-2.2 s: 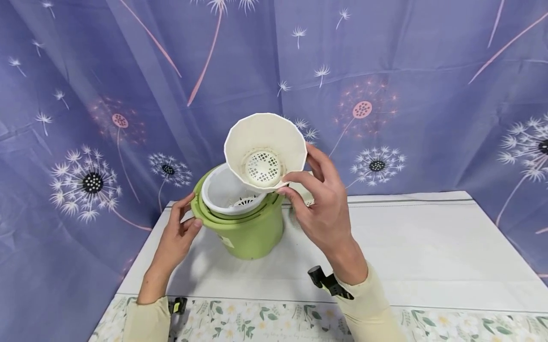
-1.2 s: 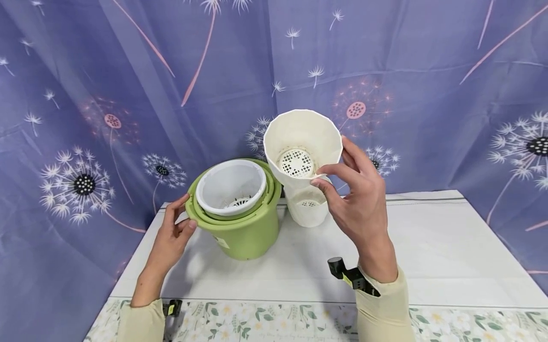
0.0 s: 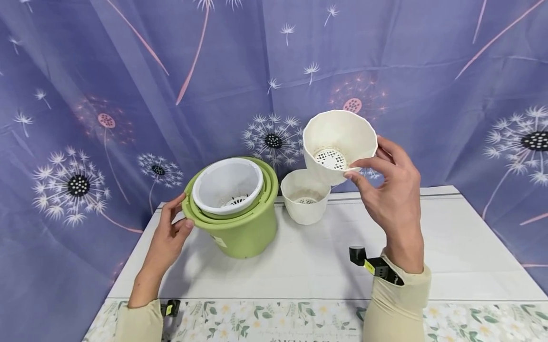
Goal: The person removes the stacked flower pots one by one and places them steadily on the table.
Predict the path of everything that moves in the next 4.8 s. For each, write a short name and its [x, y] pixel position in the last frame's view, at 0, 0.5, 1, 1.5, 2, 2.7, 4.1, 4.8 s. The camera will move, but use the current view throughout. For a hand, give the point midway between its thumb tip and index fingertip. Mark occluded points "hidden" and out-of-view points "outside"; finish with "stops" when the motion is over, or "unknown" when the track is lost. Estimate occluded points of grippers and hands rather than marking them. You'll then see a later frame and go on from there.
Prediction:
cream faceted flower pot: [338, 147] [356, 150] [364, 158] [367, 169] [367, 177] [364, 186] [358, 192] [359, 192]
right hand: [353, 169] [367, 171] [378, 177] [383, 184] [385, 191] [382, 197] [376, 202] [376, 202]

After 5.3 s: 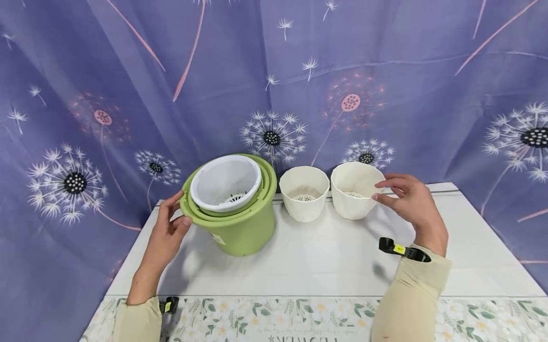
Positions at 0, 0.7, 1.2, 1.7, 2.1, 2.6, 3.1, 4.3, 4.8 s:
right hand: [378, 194] [375, 183] [366, 174] [355, 170] [346, 169] [324, 170] [310, 172] [272, 185] [259, 191]

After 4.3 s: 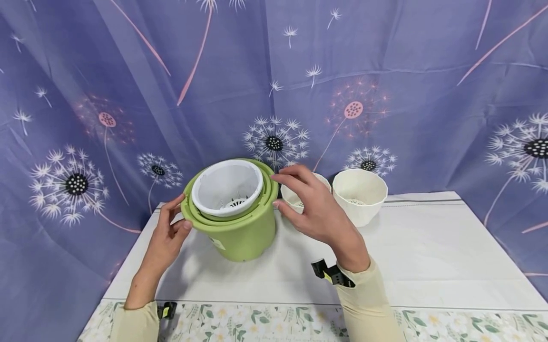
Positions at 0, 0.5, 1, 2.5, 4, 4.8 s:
right hand: [274, 190] [261, 195] [253, 199] [243, 208] stops

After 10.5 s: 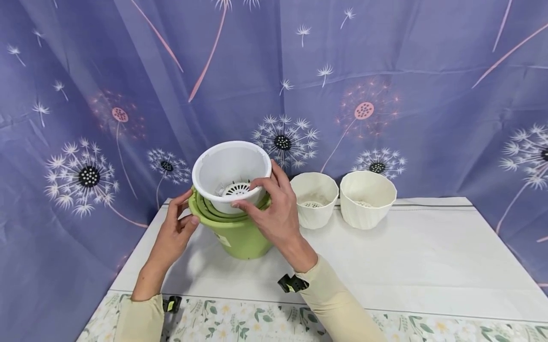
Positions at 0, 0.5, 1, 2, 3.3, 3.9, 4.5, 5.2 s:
white round flower pot: [232, 177] [234, 173] [233, 169] [235, 162] [245, 155] [257, 154] [273, 148] [297, 144]
right hand: [247, 197] [249, 195] [249, 194] [253, 192] [265, 193] [277, 192] [292, 186] [313, 179]

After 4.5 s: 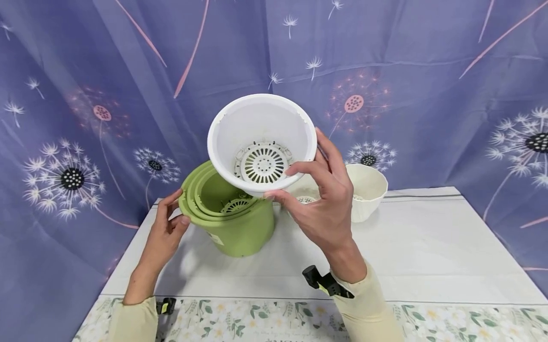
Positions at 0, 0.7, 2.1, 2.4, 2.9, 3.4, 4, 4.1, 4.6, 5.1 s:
white round flower pot: [262, 145] [286, 140] [390, 126] [396, 127] [400, 127] [416, 129] [438, 135] [442, 137] [454, 147] [454, 159]
right hand: [282, 184] [303, 175] [392, 153] [399, 153] [402, 151] [417, 151] [440, 155] [444, 156] [461, 166] [466, 180]

